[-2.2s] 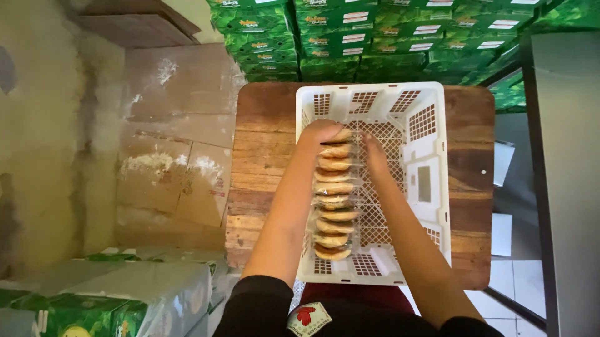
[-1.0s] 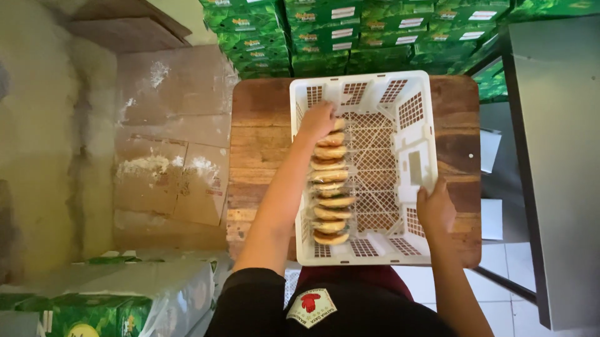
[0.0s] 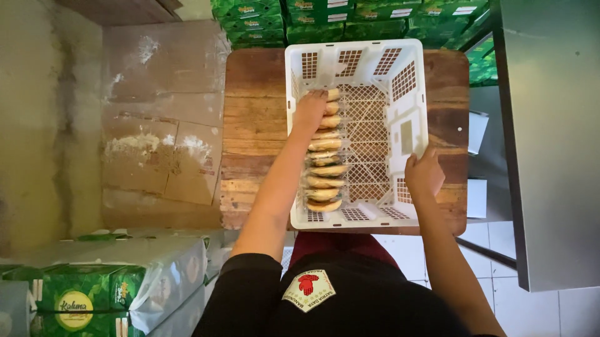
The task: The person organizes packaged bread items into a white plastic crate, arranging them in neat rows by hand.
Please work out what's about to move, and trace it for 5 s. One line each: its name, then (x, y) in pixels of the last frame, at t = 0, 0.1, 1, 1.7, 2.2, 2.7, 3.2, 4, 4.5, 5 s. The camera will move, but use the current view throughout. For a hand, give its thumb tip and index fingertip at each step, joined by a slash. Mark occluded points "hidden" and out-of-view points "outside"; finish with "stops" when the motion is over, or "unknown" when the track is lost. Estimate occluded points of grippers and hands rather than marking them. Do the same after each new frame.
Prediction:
white plastic crate: (356, 137) (356, 135) (354, 134) (350, 129) (350, 133) (349, 131) (342, 131) (343, 135) (349, 129) (350, 135)
left hand: (327, 109)/(326, 91) (326, 109)/(326, 94) (320, 140)/(320, 125) (319, 161)/(323, 151) (321, 184)/(320, 175) (314, 199)/(311, 201) (311, 193)/(308, 196) (308, 196)/(307, 201) (314, 191)/(310, 192) (317, 200)/(315, 207)
right hand: (414, 157)/(428, 152) (415, 156)/(429, 153) (411, 158)/(430, 146) (407, 156)/(424, 147) (407, 158)/(421, 146) (404, 163)/(415, 143) (424, 204)/(418, 219) (425, 199)/(417, 215) (445, 157)/(443, 163) (339, 89)/(341, 78)

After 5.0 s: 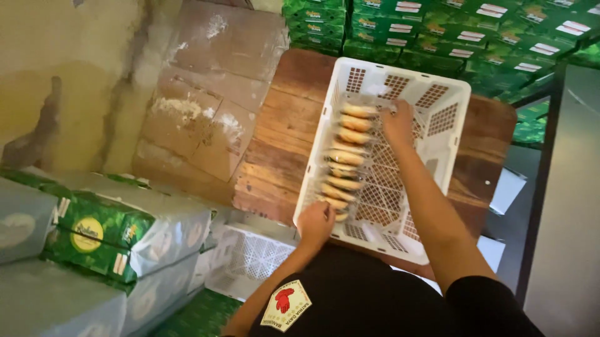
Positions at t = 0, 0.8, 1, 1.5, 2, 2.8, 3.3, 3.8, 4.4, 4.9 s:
white plastic crate: (382, 159) (392, 162) (390, 162) (389, 165) (384, 165) (385, 166) (371, 166) (370, 165) (376, 164) (376, 164)
wrapped round bread with green label: hidden hidden hidden hidden hidden hidden hidden outside (491, 175) (385, 156)
left hand: (332, 210)/(327, 216) (338, 220)/(334, 220) (338, 219)/(333, 220) (338, 219)/(335, 218) (339, 220)/(336, 222) (339, 220)/(338, 218) (329, 226)/(324, 227) (331, 225)/(329, 227) (394, 178)/(390, 167) (359, 147)/(365, 150)
right hand: (386, 113)/(391, 103) (345, 104)/(348, 111) (345, 100)/(350, 108) (355, 99)/(359, 103) (366, 103)/(365, 99) (439, 115)/(445, 107) outside outside (530, 171)/(517, 169) (414, 135)/(416, 137)

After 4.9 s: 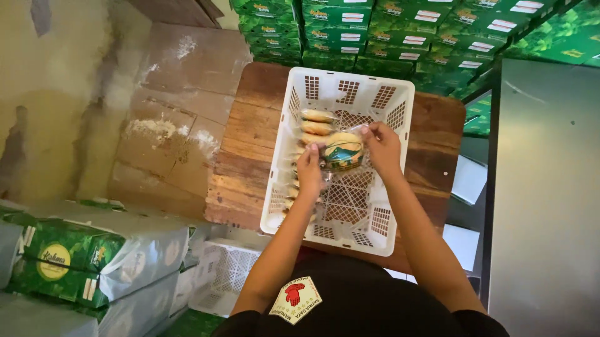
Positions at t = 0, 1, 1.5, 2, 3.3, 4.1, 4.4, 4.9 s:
white plastic crate: (338, 159) (354, 158) (354, 154) (353, 152) (352, 150) (349, 147) stops
wrapped round bread: (319, 116) (319, 116) (319, 116) (319, 116) (322, 108) (322, 102) stops
wrapped round bread with green label: (341, 152) (333, 87) (324, 98) (324, 96) (328, 90) stops
left hand: (316, 146)/(323, 148) (307, 137)/(297, 134) (303, 136)/(293, 130) (302, 136)/(293, 128) (302, 135)/(293, 130) (300, 135)/(293, 131) (300, 132)/(291, 126) (297, 136)/(291, 133)
right hand: (365, 129)/(367, 131) (336, 99)/(337, 79) (331, 100)/(329, 97) (338, 91)/(335, 88) (330, 101)/(326, 99) (329, 120)/(330, 107) (327, 139)/(329, 131) (332, 130)/(330, 125)

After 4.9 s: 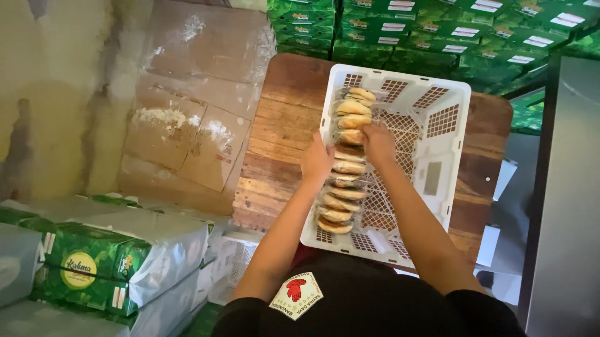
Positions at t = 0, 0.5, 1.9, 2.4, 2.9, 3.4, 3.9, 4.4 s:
left hand: (329, 148)/(321, 143) (336, 152)/(335, 137) (335, 157)/(336, 153) (337, 174)/(339, 171) (337, 189)/(338, 188) (336, 203)/(333, 198) (331, 206)/(331, 202) (322, 214)/(321, 216)
right hand: (363, 137)/(360, 131) (370, 142)/(367, 136) (369, 163)/(368, 161) (363, 182)/(361, 181) (362, 198)/(362, 189) (353, 210)/(353, 199) (354, 216)/(360, 207) (356, 229)/(351, 220)

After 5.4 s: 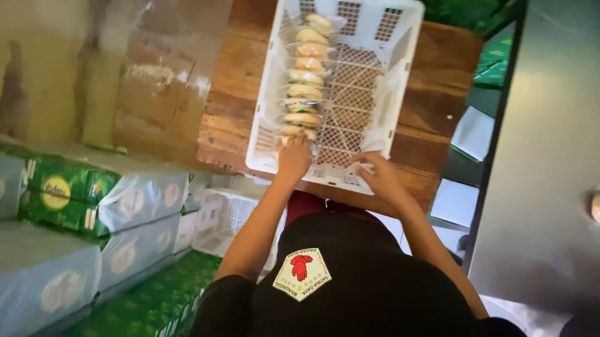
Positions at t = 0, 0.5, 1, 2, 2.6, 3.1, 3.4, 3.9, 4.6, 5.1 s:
wrapped round bread with green label: (595, 206) (595, 206) (595, 206) (565, 186) (430, 117) (360, 84) (369, 48) (363, 52) (356, 32) (351, 28)
left hand: (310, 155)/(308, 134) (332, 122)/(327, 110) (345, 75)/(343, 66) (411, 95)/(400, 80) (450, 124)/(434, 100) (354, 85)/(340, 80) (300, 79)/(284, 50) (287, 73)/(268, 56) (288, 75)/(269, 57) (280, 83)/(263, 70)
right hand: (360, 171)/(356, 160) (493, 203)/(491, 198) (504, 220)/(502, 217) (558, 186)/outside (426, 140)/(460, 114) (372, 78)/(375, 78) (369, 50)/(385, 41) (378, 50)/(382, 51) (353, 44)/(367, 45) (428, 108)/(416, 99)

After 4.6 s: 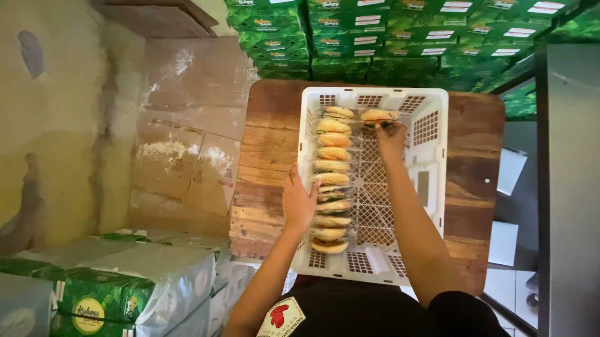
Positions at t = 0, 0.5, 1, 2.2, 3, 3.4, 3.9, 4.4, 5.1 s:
white plastic crate: (370, 185) (361, 184) (341, 179) (369, 186) (369, 186) (367, 181) (368, 179) (365, 179) (357, 181)
wrapped round bread with green label: hidden outside outside (490, 253) (400, 163) (378, 128) stops
left hand: (319, 183)/(296, 164) (308, 183)/(288, 170) (296, 181)/(276, 175) (413, 193)/(450, 198) (339, 176)/(330, 170) (309, 178)/(296, 174) (305, 180)/(289, 165) (304, 179)/(288, 165) (297, 178)/(283, 168)
right hand: (375, 126)/(390, 124) (483, 217)/(463, 199) outside (445, 238)/(456, 232) (416, 157)/(416, 154) (392, 128)/(393, 123) (393, 130)/(394, 130) (375, 143)/(390, 139) (381, 180)/(372, 173)

